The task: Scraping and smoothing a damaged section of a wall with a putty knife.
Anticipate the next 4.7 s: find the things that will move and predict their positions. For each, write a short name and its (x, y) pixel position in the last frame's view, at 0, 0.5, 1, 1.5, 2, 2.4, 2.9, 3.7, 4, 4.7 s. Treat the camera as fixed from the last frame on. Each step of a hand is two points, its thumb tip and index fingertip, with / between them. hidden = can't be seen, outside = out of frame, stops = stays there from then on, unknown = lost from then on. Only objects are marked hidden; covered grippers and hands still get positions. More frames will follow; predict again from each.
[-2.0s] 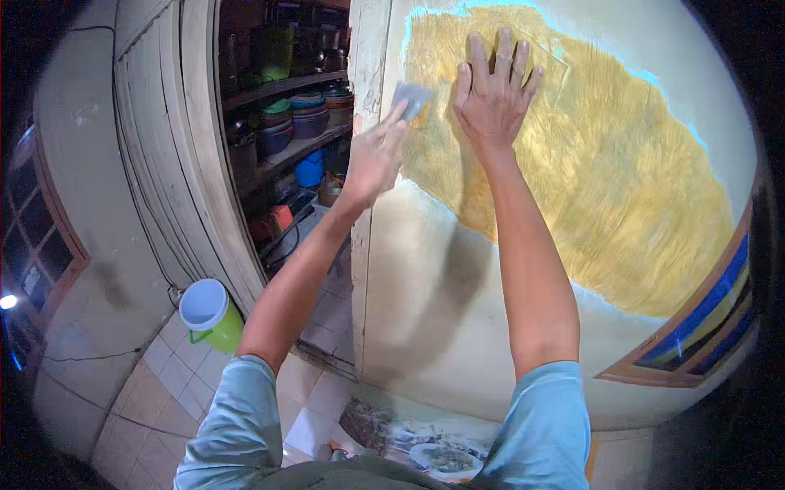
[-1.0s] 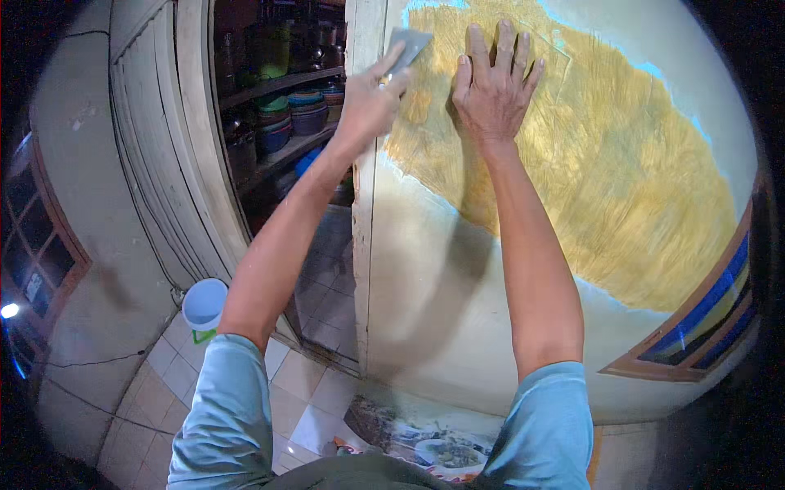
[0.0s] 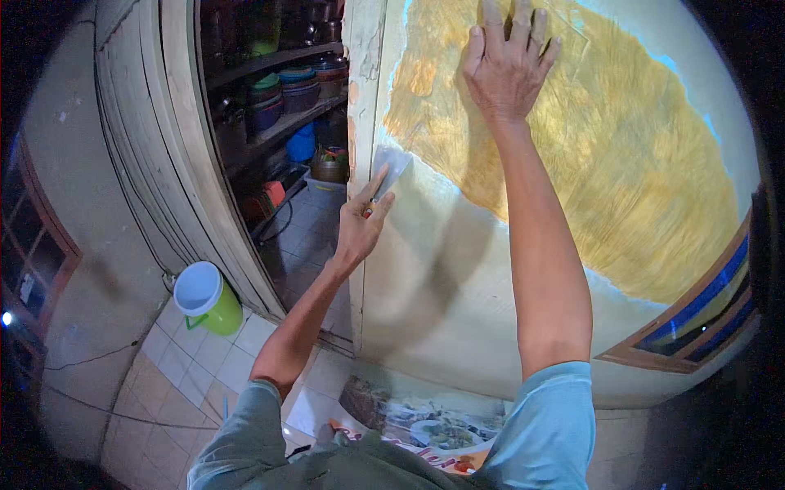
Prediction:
metal putty knife: (385, 175) (376, 207) (376, 206) (370, 190) (359, 178) (360, 175) (362, 150) (360, 148) (365, 118) (363, 169)
left hand: (392, 194)/(385, 168) (379, 222)/(376, 199) (378, 221)/(376, 199) (372, 207)/(369, 184) (360, 197)/(356, 175) (359, 189)/(357, 166) (361, 168)/(361, 147) (357, 165)/(361, 143) (363, 135)/(365, 115) (356, 190)/(358, 171)
right hand: (482, 34)/(494, 1) (450, 35)/(461, 3) (443, 39)/(453, 9) (437, 42)/(445, 12) (435, 42)/(442, 12) (434, 42)/(440, 13) (440, 40)/(449, 12) unknown

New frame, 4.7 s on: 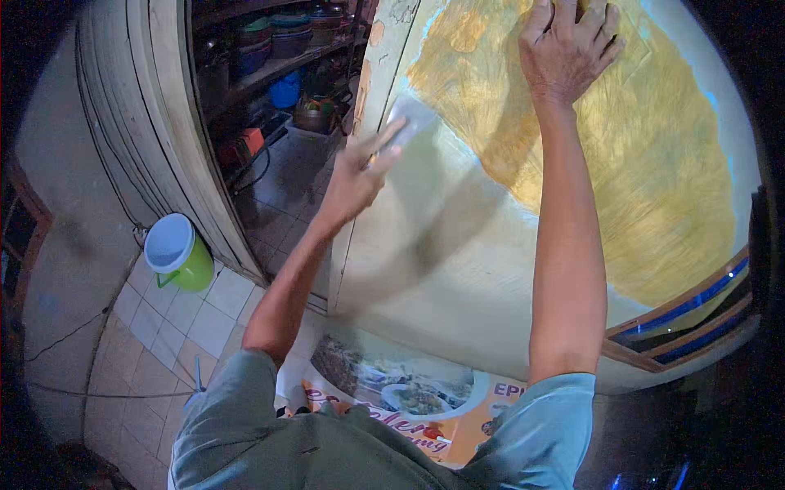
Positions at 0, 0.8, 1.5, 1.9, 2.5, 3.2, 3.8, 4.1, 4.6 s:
metal putty knife: (404, 126) (391, 173) (422, 170) (457, 175) (435, 182) (397, 166) (415, 174) (390, 158) (405, 188)
left hand: (394, 153)/(394, 127) (388, 196)/(389, 168) (420, 194)/(424, 165) (451, 202)/(455, 173) (432, 205)/(438, 178) (393, 185)/(396, 156) (408, 197)/(415, 160) (371, 181)/(367, 126) (387, 220)/(355, 159)
right hand: (544, 0)/outside outside (538, 3)/outside (546, 5)/outside outside outside (530, 92)/(551, 54) (452, 217)/(460, 202) (399, 211)/(384, 215)

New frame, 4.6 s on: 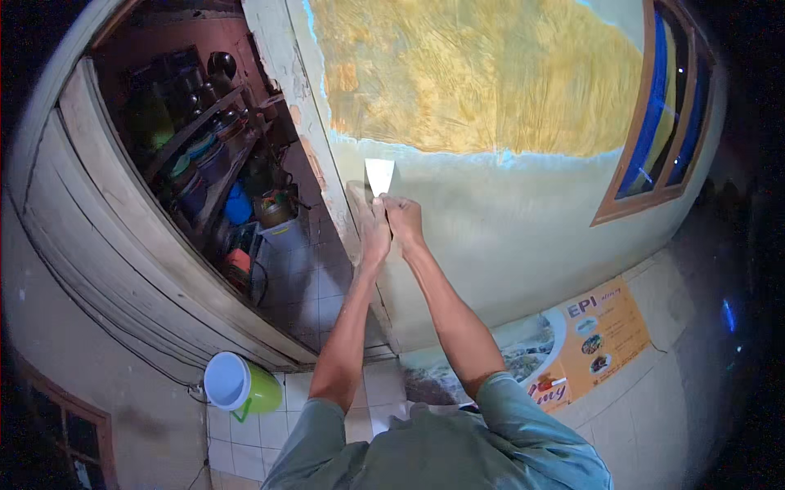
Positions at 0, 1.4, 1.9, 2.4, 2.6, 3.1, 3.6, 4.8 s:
metal putty knife: (379, 183) (495, 148) (502, 144) (502, 151) (502, 147) (503, 150) (521, 143) (520, 144)
right hand: (384, 195)/(379, 204) (495, 152)/(500, 143) (501, 152)/(504, 142) (504, 156)/(507, 144) (504, 156)/(507, 144) (504, 158)/(508, 146) (519, 148)/(524, 141) (517, 152)/(522, 141)

